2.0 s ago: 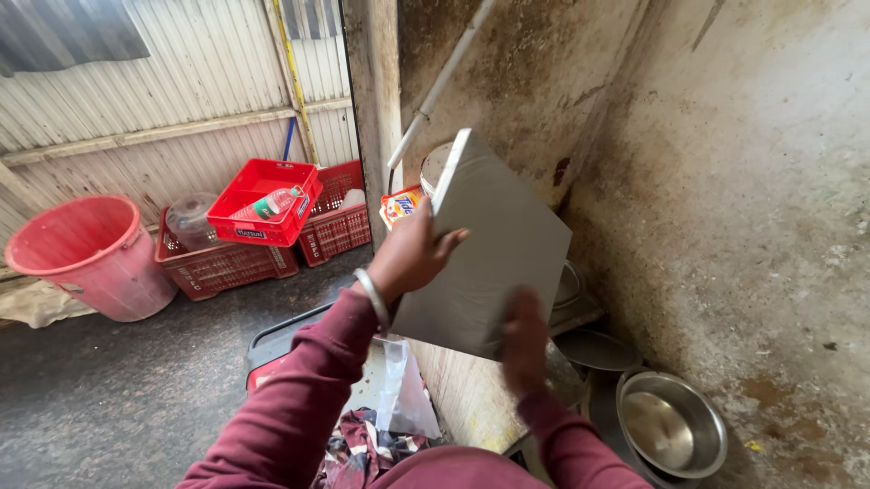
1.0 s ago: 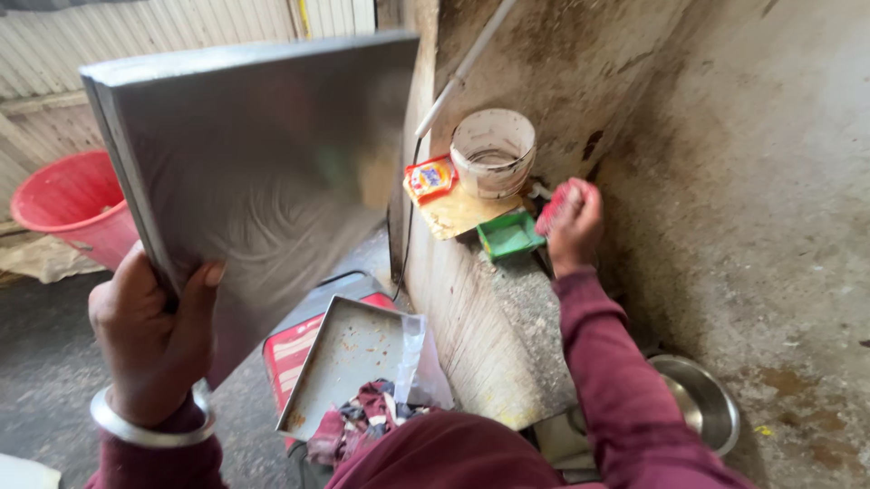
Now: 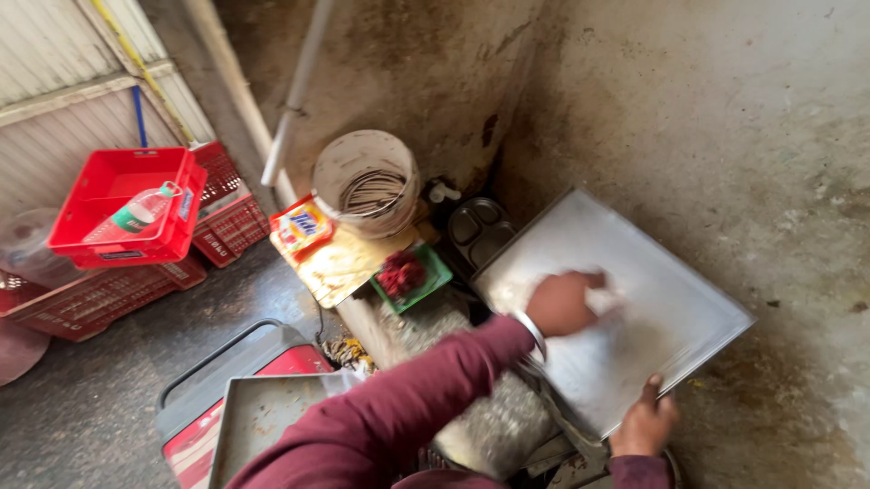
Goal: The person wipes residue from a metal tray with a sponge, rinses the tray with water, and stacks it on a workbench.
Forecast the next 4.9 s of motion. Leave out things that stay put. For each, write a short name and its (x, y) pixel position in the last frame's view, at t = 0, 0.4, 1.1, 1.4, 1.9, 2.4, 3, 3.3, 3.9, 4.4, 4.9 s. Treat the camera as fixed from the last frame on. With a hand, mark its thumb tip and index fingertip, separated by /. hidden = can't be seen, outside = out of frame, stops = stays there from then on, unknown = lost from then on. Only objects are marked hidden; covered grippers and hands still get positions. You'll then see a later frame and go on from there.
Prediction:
clean rectangular metal tray: (614, 310) (540, 273) (518, 252) (527, 258) (505, 276) (526, 245) (514, 266) (513, 268) (535, 239) (528, 251) (515, 250)
white plastic tap: (442, 192) (448, 200) (425, 209) stops
left hand: (624, 306)/(606, 282) (467, 186)/(471, 199) (472, 191)/(474, 204) (476, 203)/(466, 207) (484, 198)/(473, 203) (484, 198)/(473, 203) (484, 199)/(476, 201) (481, 202)/(478, 203) (488, 195)/(490, 183) (493, 199)/(486, 193) (495, 191)/(491, 191)
right hand: (659, 377)/(642, 382) (585, 312)/(576, 324) (561, 288)/(549, 295) (570, 291)/(557, 298) (554, 300)/(539, 310) (572, 276)/(561, 288) (562, 290)/(548, 300) (554, 289)/(540, 294) (565, 283)/(556, 288) (567, 287)/(554, 289) (563, 297)/(542, 293)

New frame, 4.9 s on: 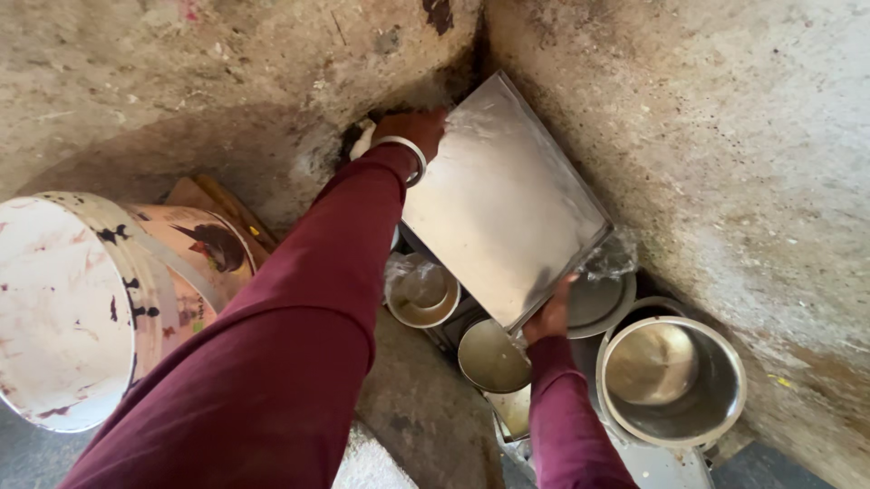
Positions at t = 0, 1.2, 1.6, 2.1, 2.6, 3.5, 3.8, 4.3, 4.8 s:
clean rectangular metal tray: (500, 201) (472, 238) (482, 225) (517, 203) (500, 212) (486, 211) (528, 207) (517, 195) (500, 241)
left hand: (441, 128)/(440, 120) (429, 144)/(447, 123) (436, 149)/(426, 139) (435, 142)/(429, 141) (439, 139)/(438, 138) (444, 133)/(440, 129) (456, 127)/(436, 126) (444, 131)/(441, 126) (598, 337)/(582, 326)
right hand: (571, 282)/(542, 269) (575, 252)/(558, 242) (588, 249)/(571, 237) (636, 246)/(625, 237) (618, 261)/(593, 244) (562, 260)/(546, 256) (565, 267)/(575, 273) (551, 289)/(581, 265) (574, 268)/(550, 272)

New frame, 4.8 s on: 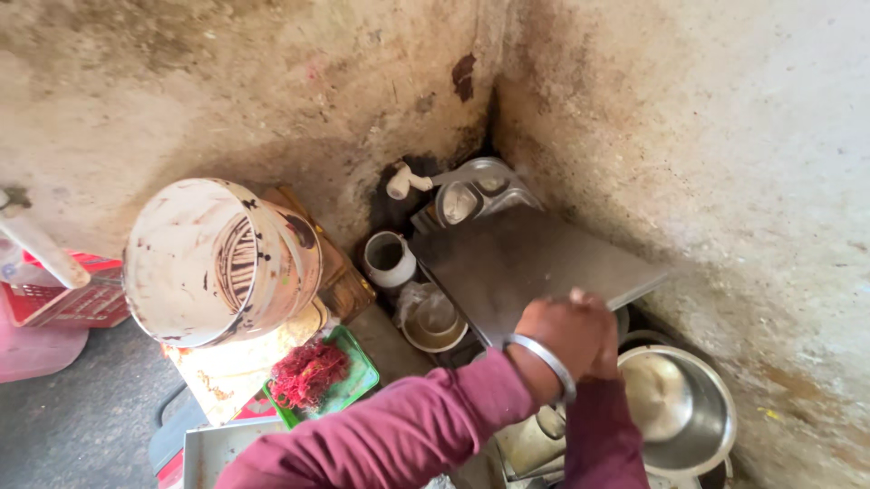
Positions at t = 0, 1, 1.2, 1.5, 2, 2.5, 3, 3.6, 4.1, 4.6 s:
clean rectangular metal tray: (530, 265) (500, 283) (507, 274) (537, 267) (508, 280) (510, 260) (505, 249) (514, 257) (513, 251) (519, 234)
left hand: (610, 335)/(597, 330) (480, 186)/(475, 189) (476, 193)/(477, 191) (469, 196)/(471, 198) (473, 195)/(479, 191) (475, 190)/(484, 172) (473, 191)/(485, 171) (474, 199)/(459, 196) (469, 201)/(459, 200) (443, 191)/(440, 188)
right hand: (590, 297)/(570, 300) (541, 334)/(538, 329) (547, 336)/(543, 331) (576, 323)/(575, 320) (555, 330)/(553, 329) (549, 319)/(546, 317) (553, 298)/(546, 296) (569, 304)/(547, 300) (572, 302)/(551, 294) (581, 283)/(559, 275)

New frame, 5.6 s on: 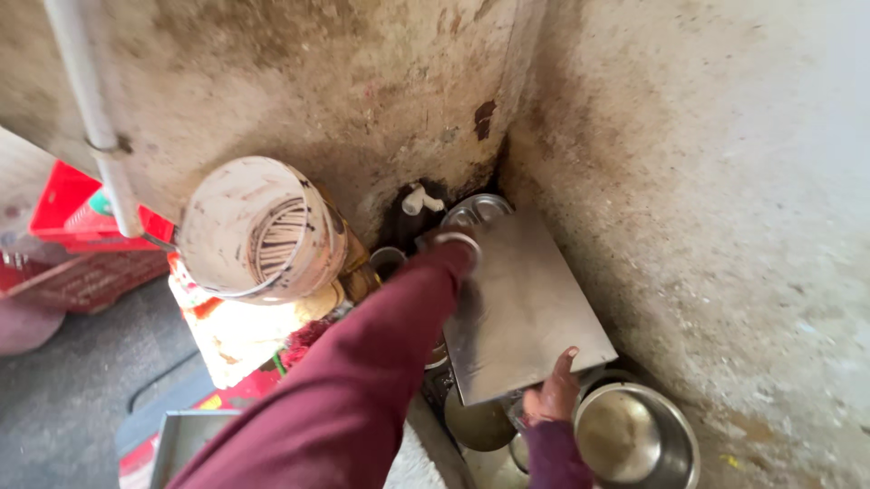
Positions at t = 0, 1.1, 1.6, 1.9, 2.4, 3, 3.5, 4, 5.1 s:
clean rectangular metal tray: (519, 306) outside outside outside hidden hidden hidden hidden hidden
left hand: (497, 245)/(472, 243) outside outside outside outside outside outside outside outside
right hand: (548, 354)/(560, 342) outside outside outside outside outside outside outside unknown

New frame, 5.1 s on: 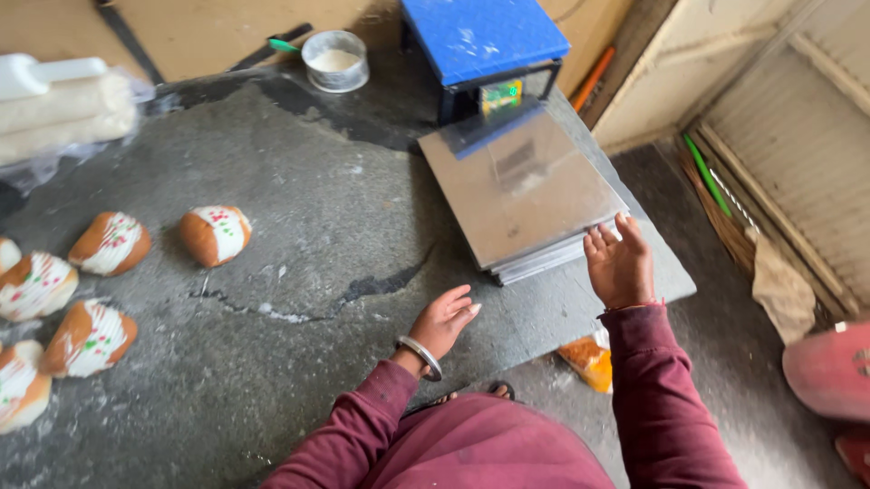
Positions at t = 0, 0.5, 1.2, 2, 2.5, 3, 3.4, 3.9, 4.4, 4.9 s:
left hand: (474, 309)/(470, 289) (552, 375)/(559, 370) outside outside outside unknown
right hand: (621, 222)/(617, 210) (639, 359)/(621, 339) outside outside unknown

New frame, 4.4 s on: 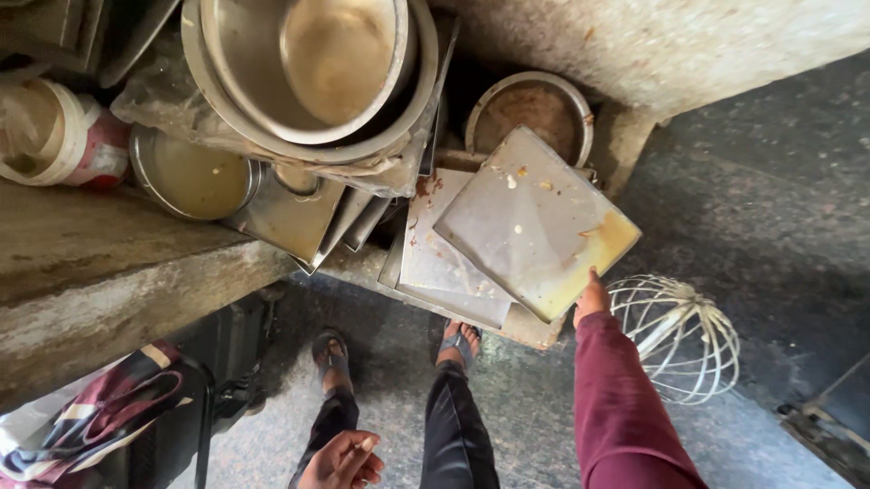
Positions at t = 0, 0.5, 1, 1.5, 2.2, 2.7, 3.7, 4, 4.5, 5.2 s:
metal tray with yellow stains: (536, 224) (558, 231) (665, 333) (260, 229) outside outside outside outside outside outside
left hand: (370, 438)/(377, 441) (361, 460)/(369, 461) outside outside unknown
right hand: (595, 264)/(582, 271) (618, 286)/(605, 283) outside/(734, 436) outside/(484, 445) outside outside outside outside outside outside

